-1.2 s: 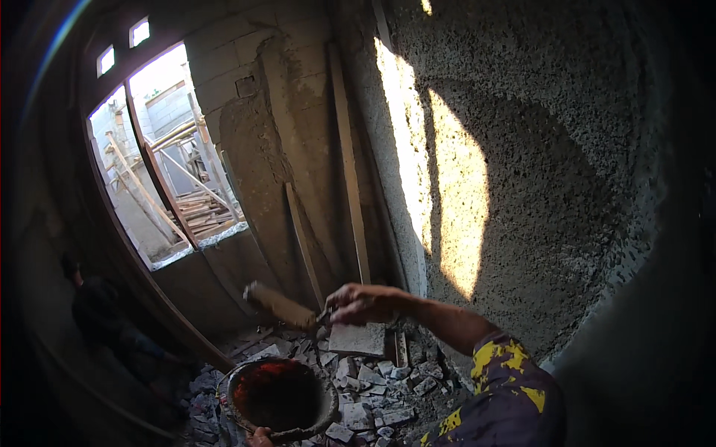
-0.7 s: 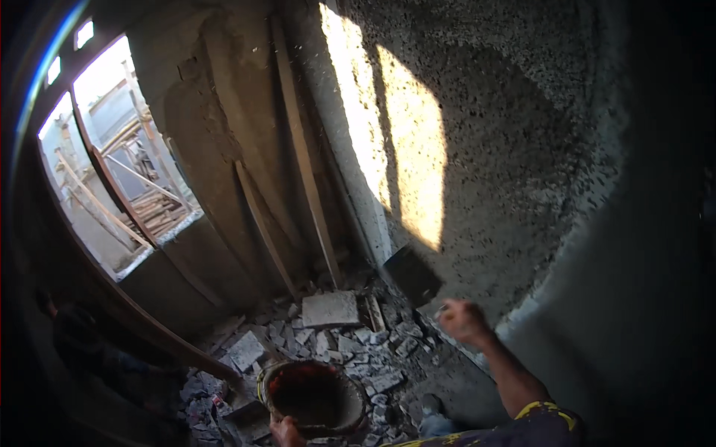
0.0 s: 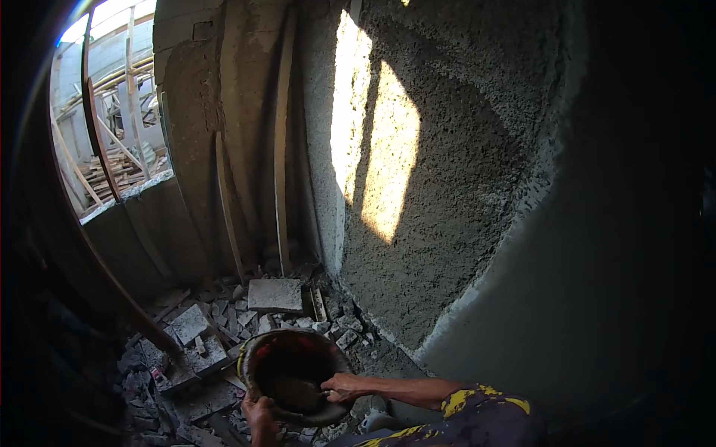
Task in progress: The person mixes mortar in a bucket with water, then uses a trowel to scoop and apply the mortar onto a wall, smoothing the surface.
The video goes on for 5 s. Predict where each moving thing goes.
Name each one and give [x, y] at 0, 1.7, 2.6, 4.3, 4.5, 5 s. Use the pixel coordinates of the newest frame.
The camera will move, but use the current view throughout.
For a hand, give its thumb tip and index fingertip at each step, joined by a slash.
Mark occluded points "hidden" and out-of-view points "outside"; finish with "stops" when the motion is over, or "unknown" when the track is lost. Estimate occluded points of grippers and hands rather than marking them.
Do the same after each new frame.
orange mortar bucket with yellow handle: [295, 375] [287, 368] [256, 410] [272, 358] [291, 368] [295, 374]
metal trowel: [299, 394] [287, 381] hidden [281, 361] [303, 385] [303, 383]
left hand: [269, 400]/[263, 387] [258, 397]/[251, 386] [246, 421]/[246, 419] [270, 393]/[249, 373] [276, 395]/[261, 374] [277, 395]/[268, 386]
right hand: [330, 397]/[324, 391] [318, 384]/[312, 377] outside [300, 354]/[304, 353] [319, 369]/[319, 379] [338, 401]/[331, 384]

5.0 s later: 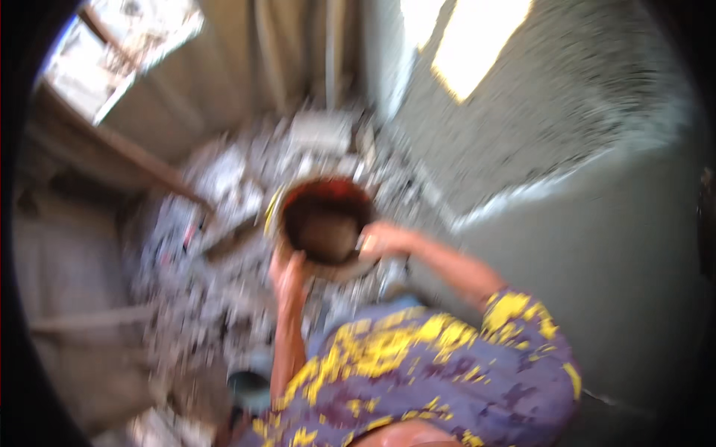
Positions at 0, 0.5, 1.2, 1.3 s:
orange mortar bucket with yellow handle: [324, 227] [256, 224] [307, 282] [313, 285]
metal trowel: [333, 238] [241, 127] hidden hidden
left hand: [299, 253]/[291, 241] [257, 254]/[256, 249] [287, 293]/[284, 293] [293, 297]/[290, 295]
right hand: [367, 265]/[363, 243] [331, 127]/[324, 123] [469, 320]/[469, 326] [469, 315]/[470, 321]

